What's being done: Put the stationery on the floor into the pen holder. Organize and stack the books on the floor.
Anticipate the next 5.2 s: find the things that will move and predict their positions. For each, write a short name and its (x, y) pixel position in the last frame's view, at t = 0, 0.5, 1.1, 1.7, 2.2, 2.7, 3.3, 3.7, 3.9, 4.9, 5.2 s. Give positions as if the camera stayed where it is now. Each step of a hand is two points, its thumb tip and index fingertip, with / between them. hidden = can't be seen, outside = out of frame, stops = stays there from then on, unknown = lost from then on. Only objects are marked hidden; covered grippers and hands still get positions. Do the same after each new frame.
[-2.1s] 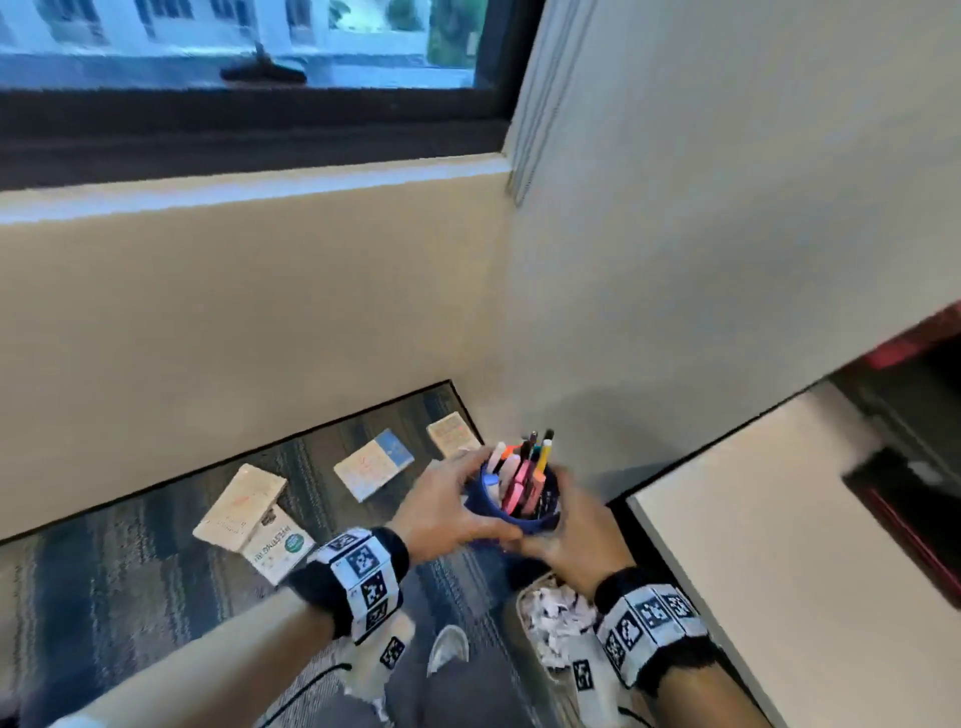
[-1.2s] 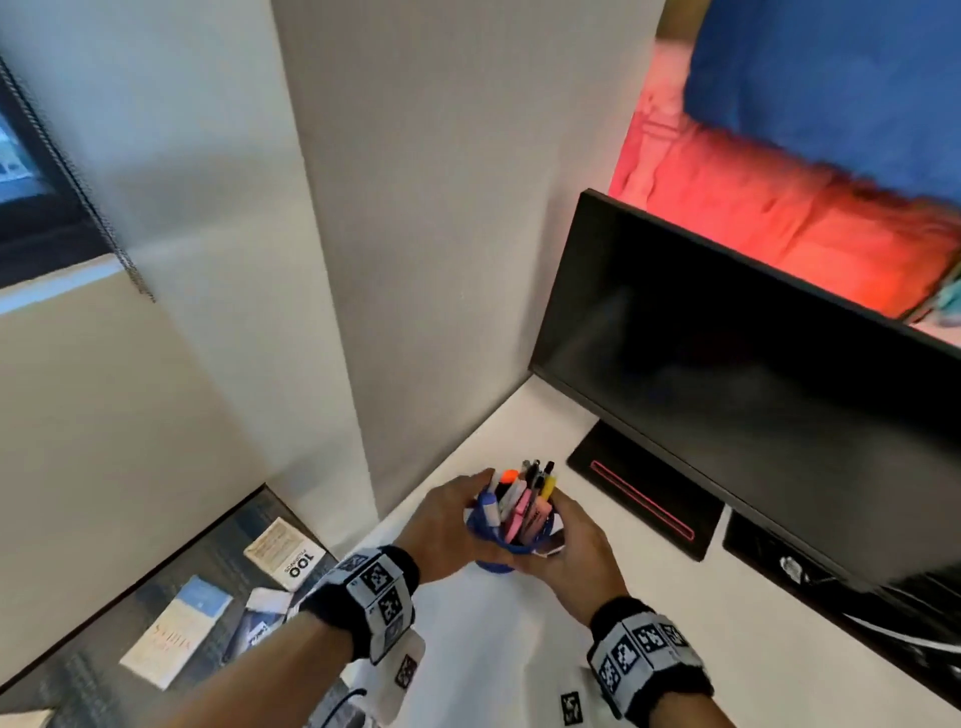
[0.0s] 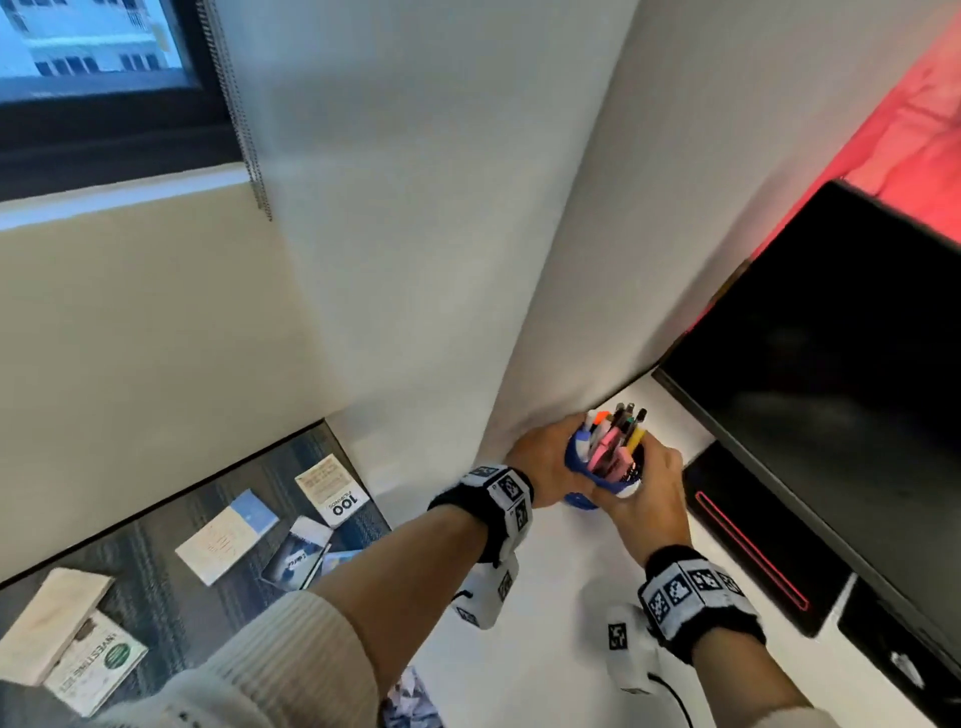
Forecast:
blue and white pen: (314, 567) (314, 567) (314, 567) (314, 567) (308, 576) (356, 567) (570, 528) (633, 427) hidden hidden hidden
dark Wuthering Heights book: (296, 554) (296, 554) (296, 554) (296, 554) (294, 556) (208, 582) (215, 555) (236, 544) (210, 577) (151, 552) (306, 511)
left hand: (601, 488)/(599, 433) (601, 466)/(583, 421) (180, 608)/(180, 614) (237, 624)/(231, 614) (282, 570)/(266, 573) (200, 579)/(186, 577) (190, 570)/(160, 569) (202, 558)/(177, 549) (178, 582)/(150, 570) (59, 610)/(42, 615) (180, 569)/(176, 564)
right hand: (582, 488)/(619, 433) (601, 479)/(650, 458) (238, 597)/(237, 597) (293, 596)/(298, 596) (296, 589)/(299, 596) (261, 572)/(261, 570) (575, 544)/(571, 524) (638, 421)/(633, 437) (624, 420)/(655, 408) (141, 565)/(162, 551) (293, 513)/(308, 520)

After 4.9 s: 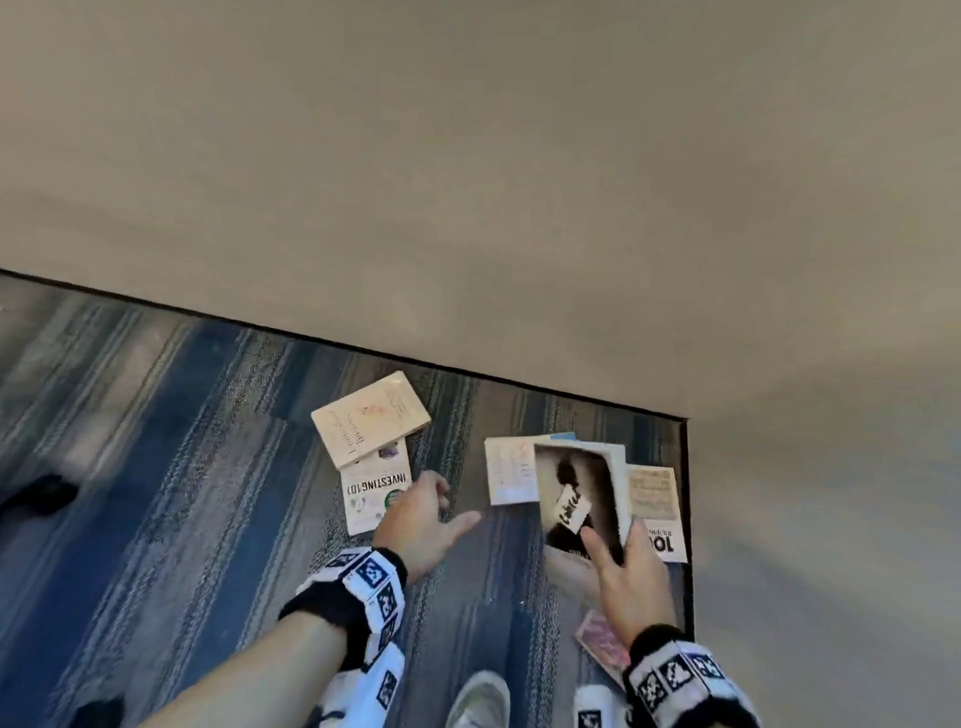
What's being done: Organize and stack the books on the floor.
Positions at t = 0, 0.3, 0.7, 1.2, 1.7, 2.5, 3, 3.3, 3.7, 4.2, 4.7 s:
dark Wuthering Heights book: (580, 513) (639, 528) (654, 511) (609, 507) (525, 506) (543, 545) (539, 549) (503, 534) (490, 517) (477, 524) (487, 533)
100 Filipinos book: (656, 512) (656, 512) (656, 512) (560, 496) (476, 516) (563, 522) (544, 533) (512, 524) (503, 482) (485, 507) (518, 518)
white and blue Stopping Stress book: (515, 468) (515, 468) (535, 479) (518, 500) (526, 487) (535, 471) (523, 477) (528, 513) (516, 474) (491, 494) (531, 500)
left hand: (481, 511)/(452, 488) (505, 484)/(501, 471) (507, 465)/(502, 458) (548, 489)/(560, 421) (484, 507)/(470, 526) (519, 477)/(499, 439) (501, 478)/(505, 460) (517, 516)/(508, 517) (438, 493)/(441, 462) (466, 541)/(459, 495) (394, 480)/(365, 462)
right hand: (581, 536)/(598, 529) (636, 527)/(637, 543) (649, 515)/(640, 525) (619, 530)/(630, 521) (525, 524)/(525, 507) (535, 558)/(562, 543) (539, 576)/(554, 551) (519, 546)/(532, 513) (487, 537)/(512, 508) (469, 549)/(494, 518) (486, 532)/(502, 524)

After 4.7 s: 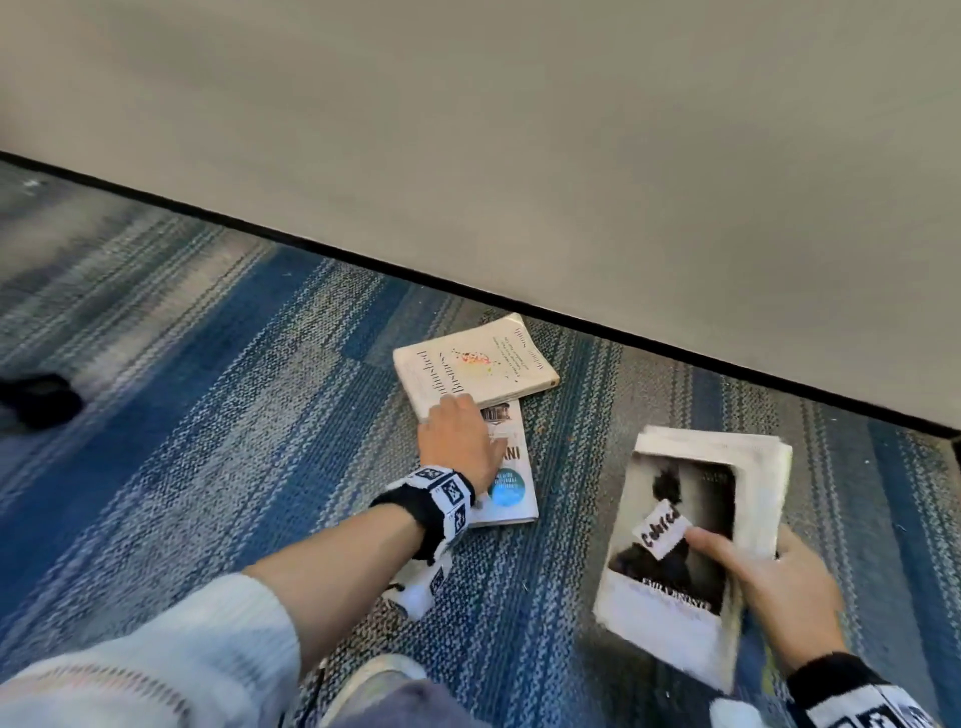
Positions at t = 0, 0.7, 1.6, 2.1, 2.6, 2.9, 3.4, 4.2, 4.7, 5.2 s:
dark Wuthering Heights book: (671, 555) (668, 579) (704, 605) (840, 638) (706, 613) (717, 613) (715, 603) (689, 563) (655, 568) (656, 593)
100 Filipinos book: (758, 518) (744, 533) (625, 588) (690, 678) (690, 678) hidden hidden (725, 460) (714, 462) (702, 464)
white and blue Stopping Stress book: (778, 488) (761, 518) hidden hidden hidden hidden hidden (727, 442) (721, 446) (715, 451)
white Investing 101 book: (495, 465) (537, 463) (645, 442) (716, 573) (645, 581) (675, 547) (690, 518) (717, 492) (595, 541) (668, 478)
cream Unfinished Business book: (475, 363) (475, 363) (475, 363) (475, 363) (475, 363) (475, 363) (475, 363) (475, 363) (475, 363) (488, 379)
left hand: (511, 444)/(468, 413) (550, 494)/(536, 474) (668, 404)/(637, 350) (828, 473)/(768, 467) (629, 510)/(595, 526) (663, 554)/(624, 566) (744, 590)/(671, 519) (672, 579)/(642, 472) (585, 445)/(545, 467) (477, 398)/(431, 399)
right hand: (688, 540)/(714, 532) (685, 571)/(692, 568) (703, 627)/(718, 631) (901, 704)/(826, 621) (720, 618)/(730, 609) (732, 620)/(744, 615) (726, 580)/(718, 556) (687, 583)/(724, 516) (661, 551)/(640, 562) (659, 594)/(697, 552)

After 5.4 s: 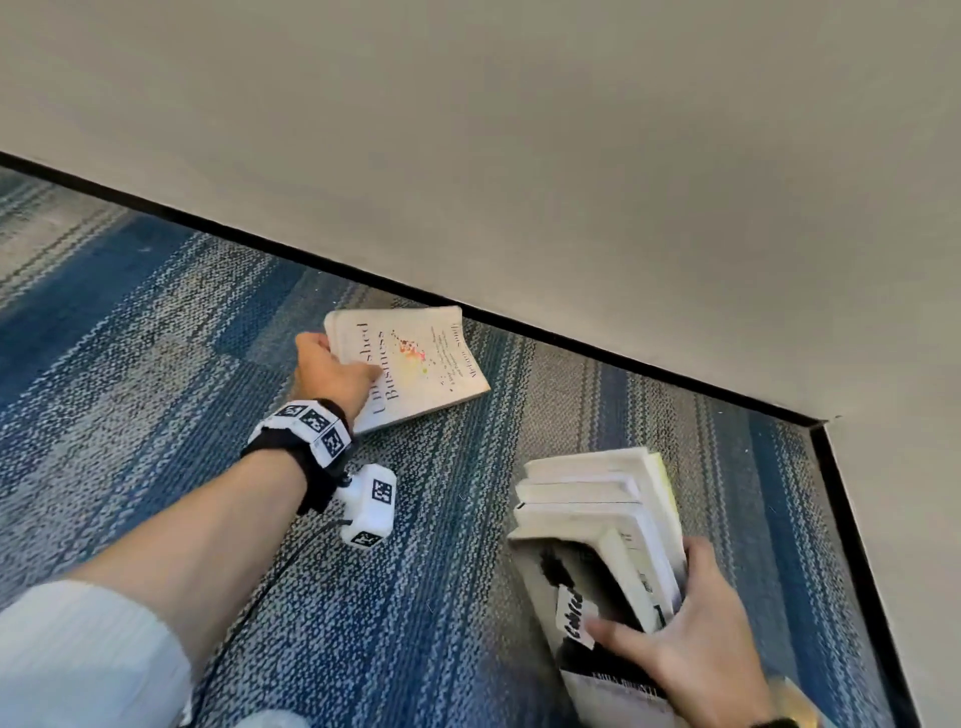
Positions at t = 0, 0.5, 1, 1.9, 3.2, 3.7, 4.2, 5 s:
dark Wuthering Heights book: (592, 627) (570, 602) (571, 599) (617, 645) (618, 565) (607, 556) (604, 559) (533, 456)
100 Filipinos book: (601, 477) (593, 528) (598, 534) (660, 521) hidden hidden hidden (593, 598)
white and blue Stopping Stress book: (616, 459) (616, 503) (609, 512) (668, 498) hidden hidden hidden hidden
white Investing 101 book: (593, 503) (578, 559) (575, 554) (639, 557) (545, 555) (539, 557) (542, 555) (594, 476)
cream Unfinished Business book: (407, 365) (646, 445) (683, 515) (715, 499) hidden hidden hidden hidden
colorful book with orange circle: (796, 702) (796, 702) (796, 702) (796, 702) (796, 702) outside (799, 645) (829, 587)
left hand: (379, 368)/(334, 344) (624, 483)/(618, 454) (692, 458)/(650, 485) (606, 630)/(605, 464) (625, 533)/(571, 528) (625, 558)/(550, 541) (621, 567)/(544, 558) (537, 458)/(525, 452)
right hand: (585, 638)/(646, 557) (592, 622)/(646, 516) (564, 659)/(655, 527) (613, 667)/(686, 551) (647, 551)/(626, 543) outside (865, 695)/(906, 650) (872, 574)/(874, 574)

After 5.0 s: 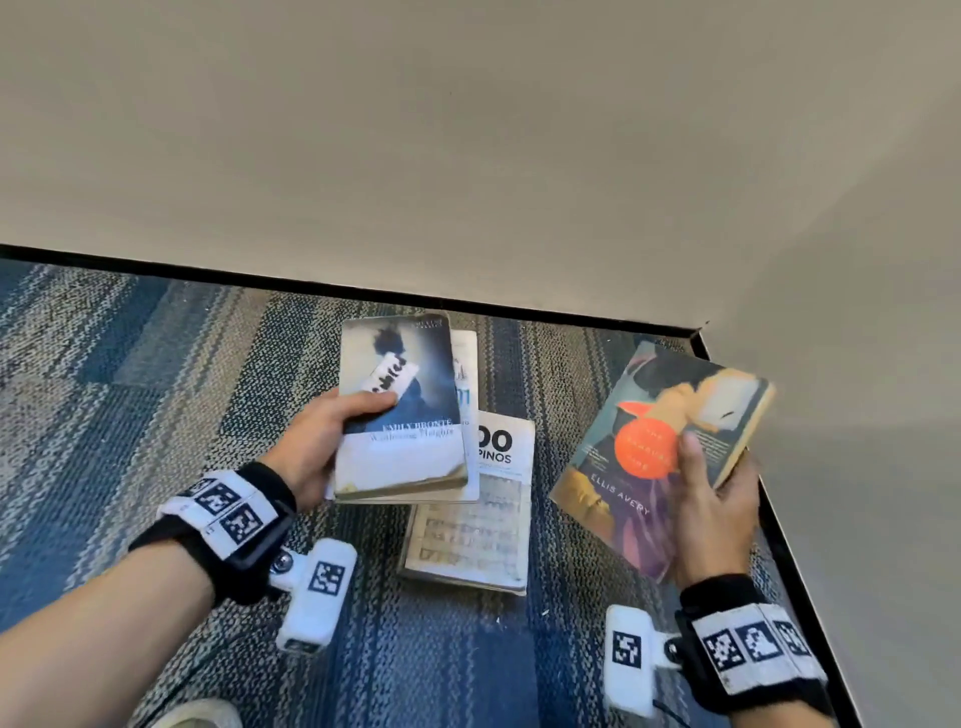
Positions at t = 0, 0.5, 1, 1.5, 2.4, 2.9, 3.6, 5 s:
dark Wuthering Heights book: (399, 405) (488, 479) (505, 529) (374, 382) (494, 488) (509, 519) (471, 463) hidden
100 Filipinos book: (475, 518) hidden hidden hidden hidden hidden (479, 391) hidden
white and blue Stopping Stress book: hidden hidden (477, 419) hidden hidden hidden (478, 347) hidden
white Investing 101 book: (464, 413) (438, 492) (442, 542) (442, 392) (432, 491) (478, 436) (478, 425) hidden
colorful book with orange circle: (661, 455) (596, 512) (584, 511) (487, 483) (449, 556) (446, 391) (463, 348) hidden
left hand: (396, 405)/(399, 406) (490, 468)/(451, 464) (500, 520)/(458, 494) (346, 347)/(386, 366) (480, 450)/(461, 450) (515, 484)/(466, 407) (440, 480)/(413, 336) unknown
right hand: (691, 435)/(698, 436) (606, 483)/(619, 493) (582, 490)/(605, 497) (509, 448)/(509, 467) (512, 446)/(470, 455) (539, 487)/(505, 454) (474, 490)/(494, 425) unknown

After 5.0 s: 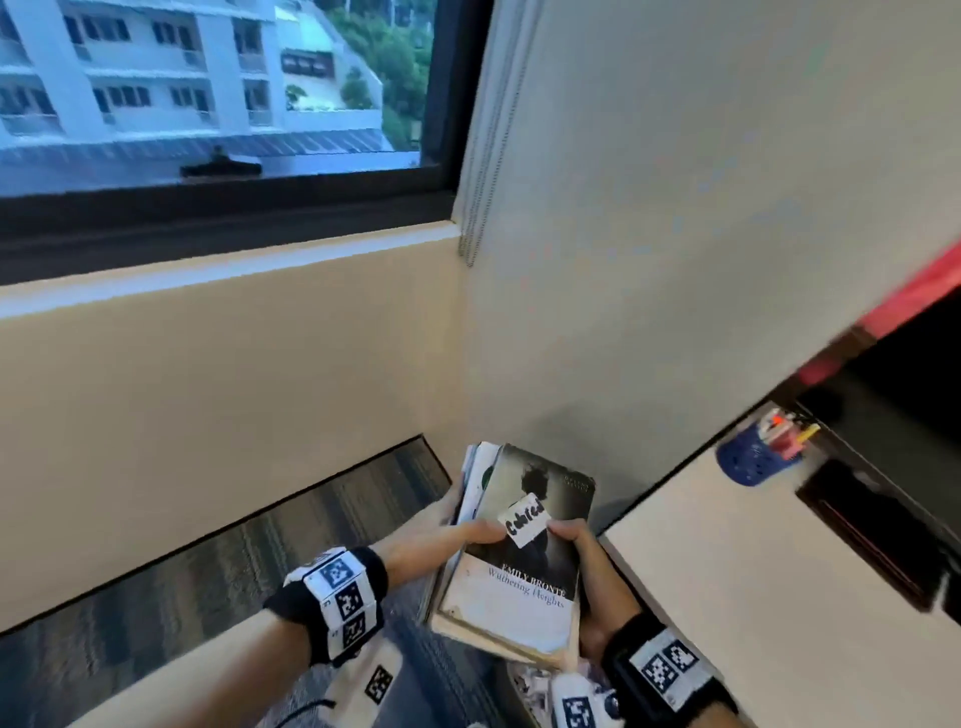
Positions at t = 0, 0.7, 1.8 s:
dark Wuthering Heights book: (520, 549) (800, 565) (750, 482)
white Investing 101 book: (473, 495) (777, 502) hidden
left hand: (505, 530)/(493, 480) (806, 547)/(785, 513) (746, 455)/(722, 455)
right hand: (537, 525)/(510, 535) (832, 559)/(787, 543) (755, 476)/(731, 499)

